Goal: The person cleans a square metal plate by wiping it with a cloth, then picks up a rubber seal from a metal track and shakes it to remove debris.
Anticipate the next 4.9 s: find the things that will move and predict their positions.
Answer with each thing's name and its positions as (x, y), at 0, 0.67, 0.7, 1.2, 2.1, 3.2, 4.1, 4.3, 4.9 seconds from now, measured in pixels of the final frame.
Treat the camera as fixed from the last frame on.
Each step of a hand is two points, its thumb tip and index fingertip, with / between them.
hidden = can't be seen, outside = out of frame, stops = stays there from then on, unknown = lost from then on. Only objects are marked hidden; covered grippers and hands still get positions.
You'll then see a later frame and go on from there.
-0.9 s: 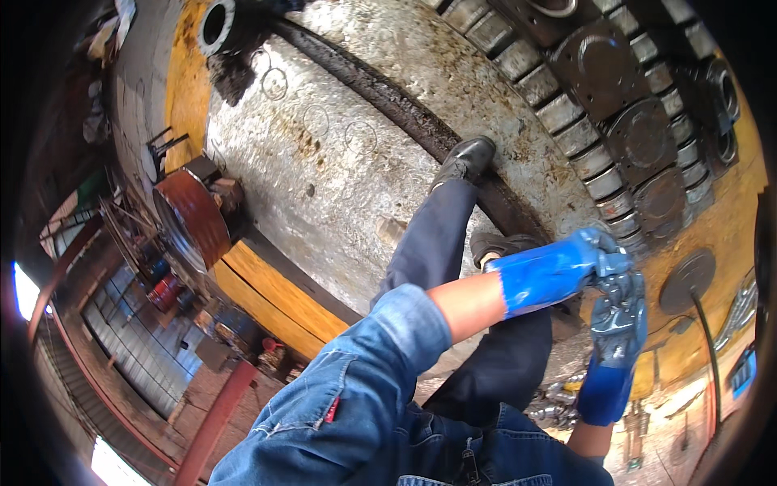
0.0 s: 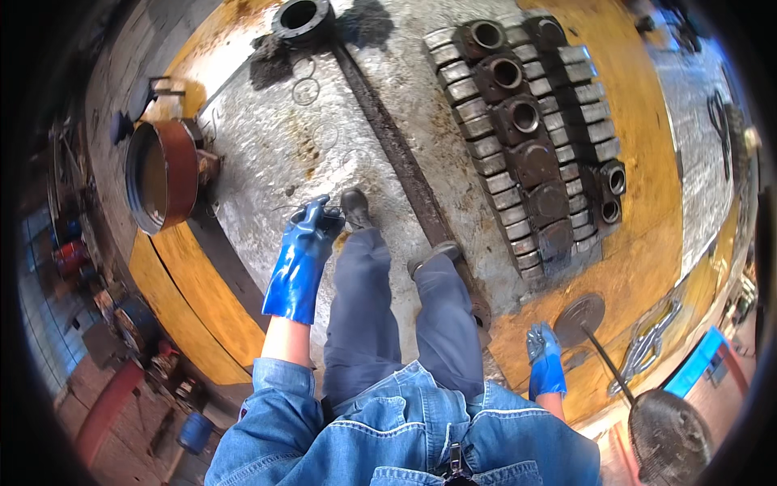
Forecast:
bunch of thin black rubber seals: (325, 216) (308, 178) (309, 175) (358, 167) (366, 174) (334, 177) (320, 168) (322, 168) (330, 162)
thin black rubber seal ring: hidden hidden hidden hidden (435, 132) hidden (308, 117) stops
left hand: (329, 210)/(329, 202) (299, 169)/(309, 168) (302, 167)/(313, 165) (348, 168)/(355, 167) (367, 175)/(373, 175) (334, 177)/(337, 177) (318, 169)/(325, 169) (321, 169)/(328, 169) (330, 166)/(334, 165)
right hand: (541, 324)/(541, 320) (503, 230)/(516, 235) (504, 227)/(519, 231) (494, 186)/(511, 180) (458, 154)/(466, 157) (346, 140)/(335, 142) (335, 118)/(338, 117) (339, 123)/(341, 118) (340, 131)/(347, 131)

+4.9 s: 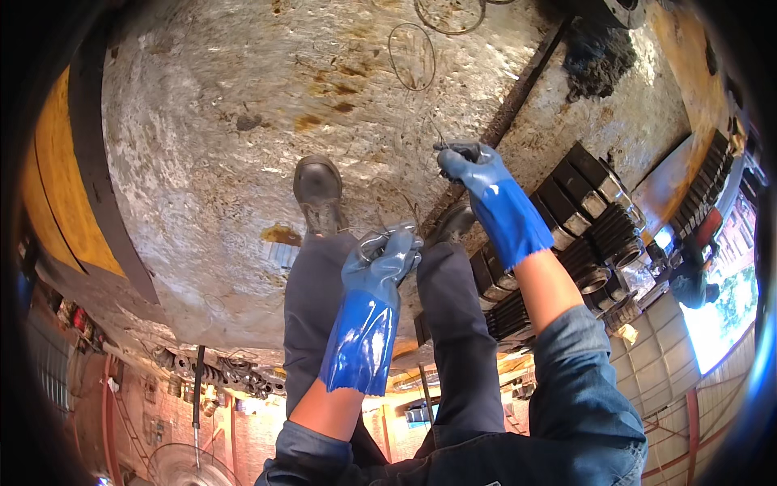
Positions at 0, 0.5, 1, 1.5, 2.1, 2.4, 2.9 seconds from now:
thin black rubber seal ring: (412, 56) (412, 56) (412, 56) (412, 56) (412, 56) (412, 56) (455, 95)
left hand: (398, 248)/(395, 228) (415, 240)/(415, 230) (414, 245)/(416, 234) (388, 249)/(393, 233) (403, 245)/(402, 235) (400, 253)/(399, 241) (403, 250)/(402, 247)
right hand: (442, 156)/(440, 151) (440, 252)/(433, 227) (438, 287)/(418, 232) (422, 76)/(441, 99) (488, 115)/(507, 128) (469, 104)/(487, 116) (490, 103)/(495, 108)

